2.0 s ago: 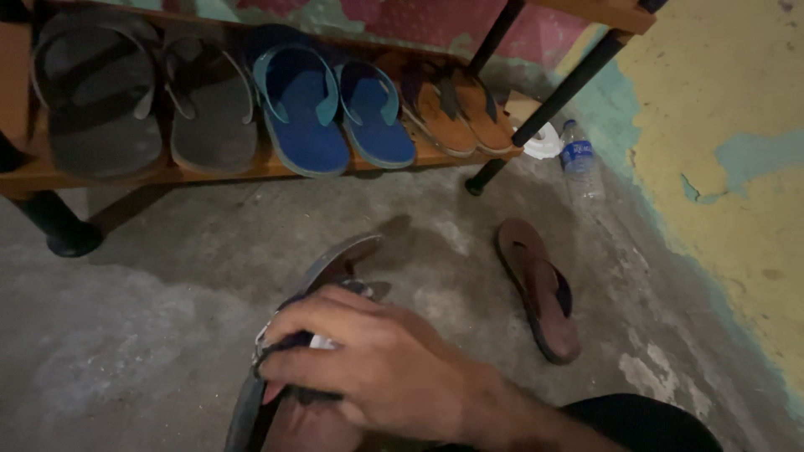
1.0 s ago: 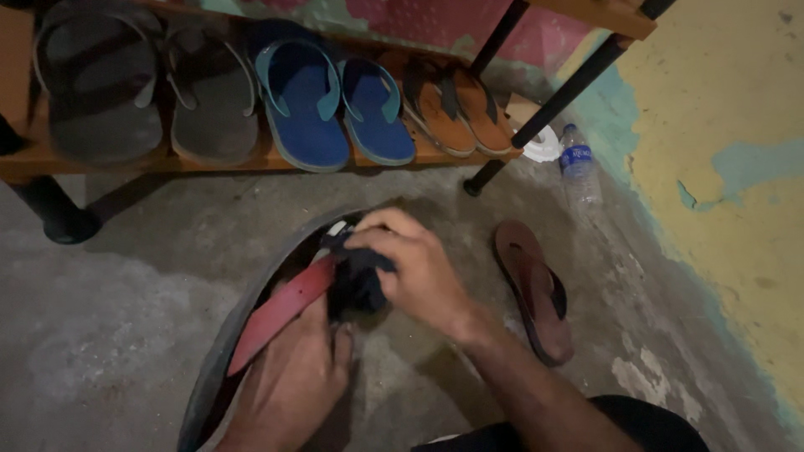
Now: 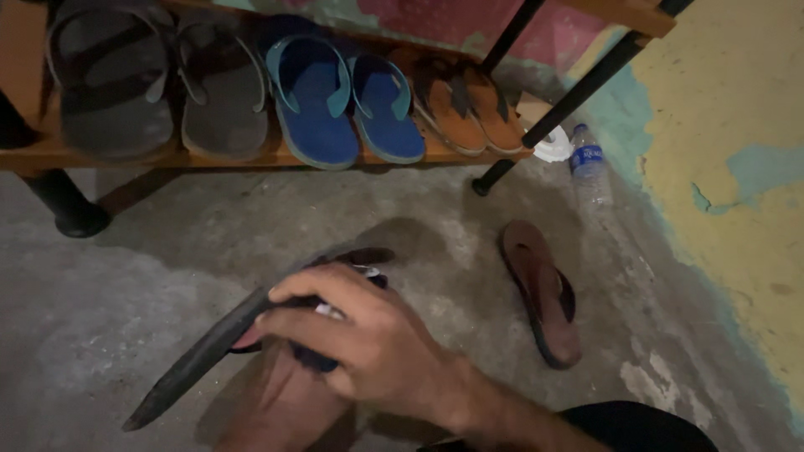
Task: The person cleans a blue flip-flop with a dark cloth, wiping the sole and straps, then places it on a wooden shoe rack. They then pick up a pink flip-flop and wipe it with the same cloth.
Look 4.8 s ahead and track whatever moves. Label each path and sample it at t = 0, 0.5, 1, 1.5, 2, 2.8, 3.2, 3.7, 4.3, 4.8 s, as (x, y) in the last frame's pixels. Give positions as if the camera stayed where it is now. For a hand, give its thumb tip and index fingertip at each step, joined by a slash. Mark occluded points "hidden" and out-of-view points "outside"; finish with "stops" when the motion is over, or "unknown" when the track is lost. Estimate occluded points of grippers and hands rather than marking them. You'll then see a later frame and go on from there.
pink flip-flop with red strap: (241, 324) (251, 318) (242, 330) (264, 267) (264, 259) (254, 320) (259, 340) (246, 325) (247, 327) (245, 331)
dark cloth: (320, 339) (355, 295) (304, 307) (390, 214) (330, 295) (331, 330) (306, 292) (311, 328) (300, 304) (303, 322)
left hand: (347, 346)/(337, 307) (341, 349)/(326, 312) (336, 359)/(322, 348) (288, 266)/(300, 267) (203, 282)/(242, 274) (245, 304)/(211, 281) (239, 345)/(198, 305) (253, 330)/(212, 299) (263, 336)/(213, 308) (149, 339)/(103, 314)
right hand: (301, 344)/(272, 321) (351, 293)/(330, 263) (315, 326)/(287, 309) (411, 222)/(411, 168) (367, 292)/(358, 258) (341, 316)/(340, 288) (347, 292)/(334, 254) (334, 340)/(330, 272) (334, 326)/(331, 301) (349, 355)/(317, 318)

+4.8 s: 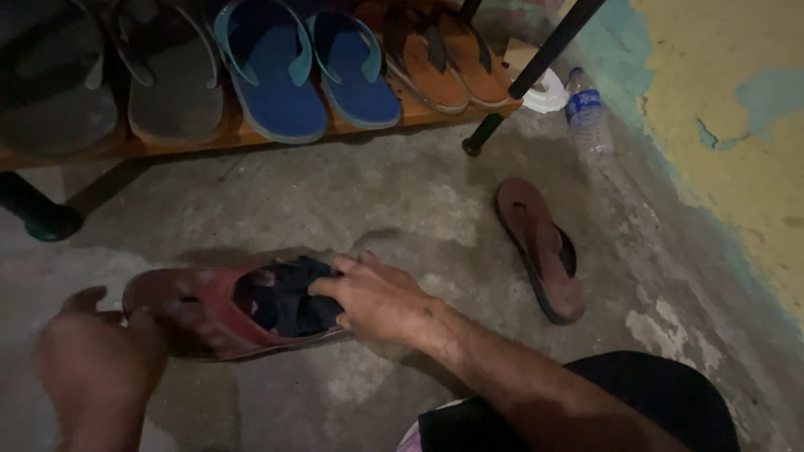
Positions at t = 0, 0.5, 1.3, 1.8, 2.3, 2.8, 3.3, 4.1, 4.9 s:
pink flip-flop with red strap: (239, 310) (267, 293) (266, 273) (275, 262) (281, 256) (276, 262) (269, 262) stops
dark cloth: (291, 298) (282, 299) (315, 275) (304, 268) (313, 272) (352, 257) (299, 268) (326, 273) (331, 275)
left hand: (140, 325)/(90, 303) (160, 287)/(130, 286) (161, 265)/(139, 263) (170, 264)/(148, 254) (197, 268)/(166, 255) (174, 261)/(149, 251) (168, 267)/(140, 257) (167, 262)/(137, 251) (168, 260)/(143, 244)
right hand: (342, 327)/(307, 292) (301, 315)/(279, 271) (348, 309)/(327, 268) (324, 297)/(312, 245) (327, 284)/(297, 258) (381, 271)/(382, 260) (309, 293)/(296, 273) (359, 279)/(349, 264) (358, 280)/(359, 263)

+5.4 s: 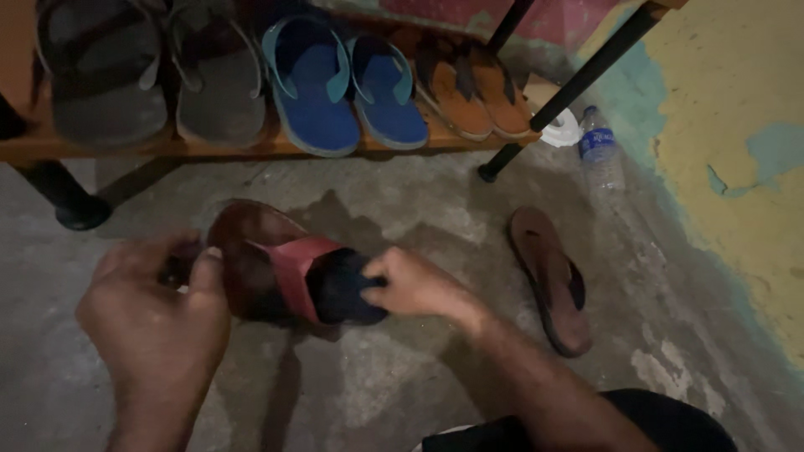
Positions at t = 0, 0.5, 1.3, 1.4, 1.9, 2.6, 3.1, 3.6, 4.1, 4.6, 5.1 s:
pink flip-flop with red strap: (295, 267) (289, 265) (291, 273) (288, 271) (284, 272) (293, 271) (293, 278) (288, 258) (280, 260) (290, 270) (294, 266)
dark cloth: (348, 286) (321, 280) (364, 297) (368, 292) (355, 299) (354, 297) (346, 295) (332, 281) (331, 278) (329, 285) (341, 287)
left hand: (206, 259)/(183, 240) (199, 260)/(174, 246) (194, 264)/(172, 251) (192, 264)/(168, 250) (191, 264)/(167, 253) (197, 266)/(175, 253) (209, 274)/(186, 262) (201, 258)/(182, 242) (195, 257)/(175, 240) (201, 275)/(177, 261) (200, 263)/(178, 248)
right hand: (367, 293)/(366, 285) (326, 289)/(318, 283) (392, 297)/(388, 293) (400, 297)/(397, 289) (381, 301)/(379, 291) (385, 301)/(384, 292) (362, 301)/(360, 278) (350, 296)/(346, 272) (341, 300)/(344, 262) (331, 290)/(336, 274) (361, 288)/(361, 265)

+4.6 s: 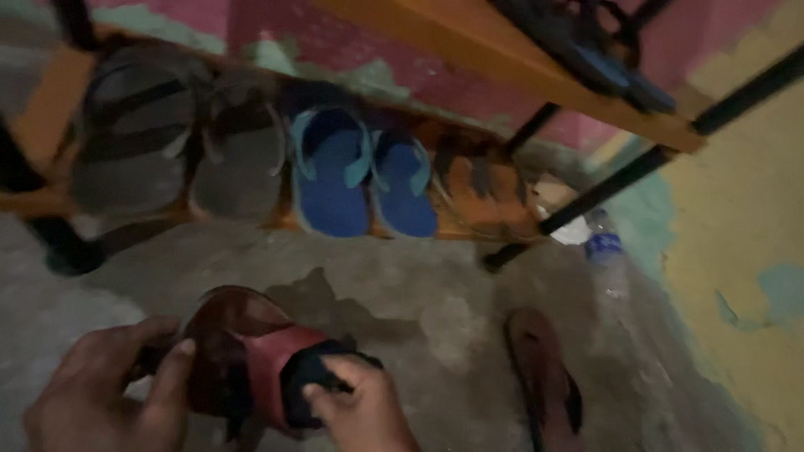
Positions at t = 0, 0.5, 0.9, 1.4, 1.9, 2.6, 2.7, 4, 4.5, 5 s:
pink flip-flop with red strap: (270, 360) (275, 363) (292, 376) (289, 373) (288, 374) (287, 376) (279, 376) (242, 382) (250, 381) (205, 362)
dark cloth: (308, 380) (320, 385) (322, 396) (317, 397) (321, 398) (346, 344) (393, 374) (370, 355) (340, 400) (518, 423)
left hand: (177, 355)/(157, 335) (179, 349)/(161, 330) (212, 366)/(198, 342) (203, 362)/(188, 337) (200, 363)/(188, 337) (195, 361)/(186, 336) (186, 355)/(175, 329) (239, 436)/(175, 369) (208, 410)/(200, 365) (160, 407)/(150, 344)
right hand: (308, 388)/(318, 367) (340, 391)/(346, 363) (334, 406)/(332, 398) (325, 397)/(317, 377) (341, 403)/(337, 378) (384, 354)/(374, 329) (439, 361)/(438, 355) (380, 353)/(371, 315) (377, 372)/(363, 362) (514, 368)/(524, 364)

